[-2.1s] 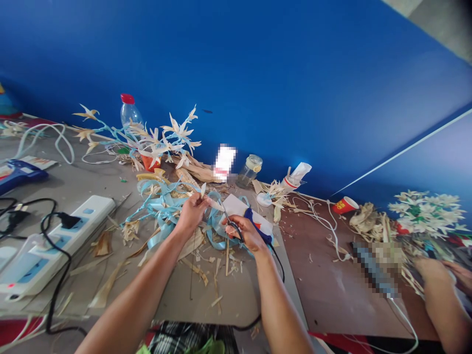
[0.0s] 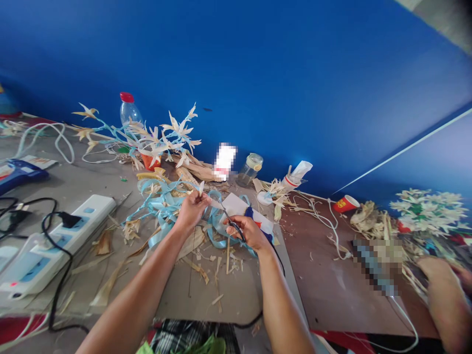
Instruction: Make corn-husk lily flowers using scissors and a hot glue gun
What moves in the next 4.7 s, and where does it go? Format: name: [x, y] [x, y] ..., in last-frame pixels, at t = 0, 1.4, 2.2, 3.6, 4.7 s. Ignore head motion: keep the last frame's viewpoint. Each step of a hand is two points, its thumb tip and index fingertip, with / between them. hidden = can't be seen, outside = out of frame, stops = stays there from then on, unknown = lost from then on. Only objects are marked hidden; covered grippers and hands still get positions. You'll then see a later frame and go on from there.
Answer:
small corn-husk flower on a stem: [203, 193] [212, 197] [214, 196] [233, 209] [234, 214]
left hand: [213, 198]/[206, 201] [217, 199]/[213, 204] [220, 201]/[218, 202] [236, 216]/[237, 217] [235, 220]/[234, 218]
right hand: [226, 230]/[223, 226] [222, 225]/[232, 206] [224, 227]/[231, 210] [242, 207]/[239, 210] [239, 210]/[240, 206]

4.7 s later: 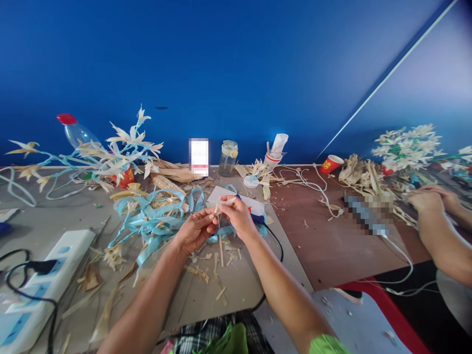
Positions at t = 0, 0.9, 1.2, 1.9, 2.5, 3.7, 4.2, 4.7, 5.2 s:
small corn-husk flower on a stem: [216, 209] [207, 202] [201, 198] [206, 199] [211, 200] [209, 199] [209, 200] [209, 201] [199, 201]
left hand: [217, 216]/[217, 214] [209, 209]/[206, 206] [203, 206]/[200, 203] [205, 209]/[203, 205] [209, 210]/[207, 205] [208, 209]/[206, 206] [206, 207]/[203, 211] [208, 210]/[204, 213] [200, 206]/[194, 213]
right hand: [219, 204]/[222, 200] [240, 191]/[239, 193] [237, 193]/[234, 194] [207, 199]/[210, 205] [211, 201]/[215, 207] [206, 205]/[209, 210] [210, 206]/[214, 212] stops

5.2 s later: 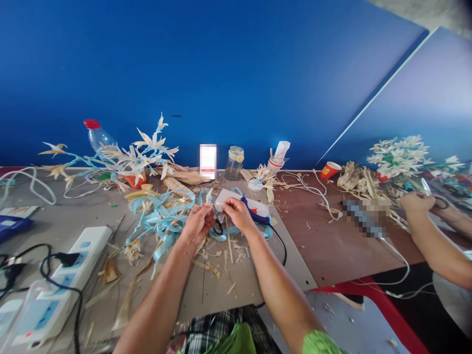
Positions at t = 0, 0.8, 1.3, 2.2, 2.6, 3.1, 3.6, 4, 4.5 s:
small corn-husk flower on a stem: [212, 201] [219, 201] [222, 201] [221, 200] [221, 202] stops
left hand: [214, 205]/[207, 212] [218, 207]/[218, 199] [220, 208]/[219, 201] [221, 208]/[219, 203] [223, 209]/[220, 204] [225, 210]/[223, 207] stops

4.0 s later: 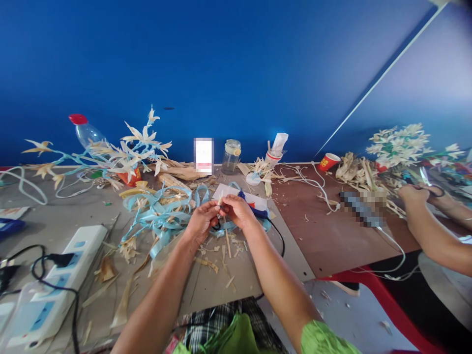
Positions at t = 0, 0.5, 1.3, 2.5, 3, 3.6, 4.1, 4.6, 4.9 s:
black-handled scissors: [217, 223] [217, 223] [217, 223] [217, 223] [215, 223] [245, 194] [267, 208] [273, 214] [274, 215]
small corn-husk flower on a stem: [220, 201] [219, 201] [219, 198] [218, 199] [212, 197] [217, 199] [221, 203] [225, 206] [228, 207]
left hand: [223, 207]/[223, 205] [222, 207]/[220, 203] [221, 206]/[219, 203] [215, 203]/[214, 200] [213, 201]/[212, 199] [214, 202]/[215, 200] [220, 207]/[222, 207] [223, 211]/[225, 211] [223, 212]/[226, 212]
right hand: [222, 198]/[222, 204] [222, 198]/[225, 202] [223, 192]/[227, 198] [228, 202]/[227, 200] [215, 222]/[218, 205] [243, 195]/[240, 188] [263, 214]/[253, 209] [269, 219]/[258, 215] [271, 221]/[259, 218]

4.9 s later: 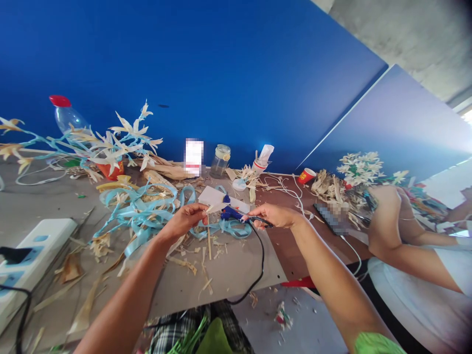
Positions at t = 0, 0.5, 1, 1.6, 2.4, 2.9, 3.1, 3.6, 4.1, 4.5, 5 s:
black-handled scissors: [254, 217] [253, 218] [253, 219] [249, 215] [198, 213] [203, 217] stops
blue hot glue gun: [232, 212] [232, 212] [232, 212] [232, 212] [232, 212] [227, 209] [230, 210] [230, 208] [240, 200] [236, 208] [257, 201]
small corn-husk flower on a stem: [213, 208] [215, 211] [216, 213] [215, 213] [193, 188] stops
white rectangular card: [221, 199] [221, 199] [221, 199] [221, 199] [221, 199] [221, 199] [221, 199] [217, 199] [223, 188] [213, 202] [217, 205]
left hand: [207, 213]/[210, 214] [209, 217]/[212, 218] [210, 219]/[213, 219] [210, 217]/[212, 218] [192, 197]/[192, 195] stops
right hand: [252, 224]/[242, 221] [251, 223]/[242, 222] [254, 227]/[243, 223] [253, 223]/[245, 220] [198, 217]/[203, 209] [232, 209]/[232, 203] [239, 216]/[241, 204] [237, 216]/[233, 205] [239, 208]/[241, 202] [233, 214]/[233, 212] [246, 200]/[243, 198]

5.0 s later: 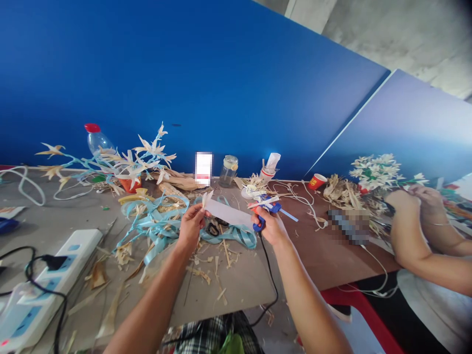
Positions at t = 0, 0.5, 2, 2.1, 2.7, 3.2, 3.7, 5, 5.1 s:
blue hot glue gun: [267, 209] [235, 217] [234, 219] [233, 219] [234, 218] [235, 218] [234, 217] [238, 219] [238, 221]
white rectangular card: [230, 214] [231, 208] [235, 207] [235, 207] [235, 206] [235, 206] [235, 206] [226, 210] [225, 211]
right hand: [257, 208]/[253, 207] [224, 225]/[222, 223] [225, 226]/[222, 222] [224, 227]/[222, 224] [225, 227]/[223, 224] [227, 225]/[224, 222] [227, 226]/[224, 224] [241, 229]/[242, 219] [242, 229]/[240, 217]

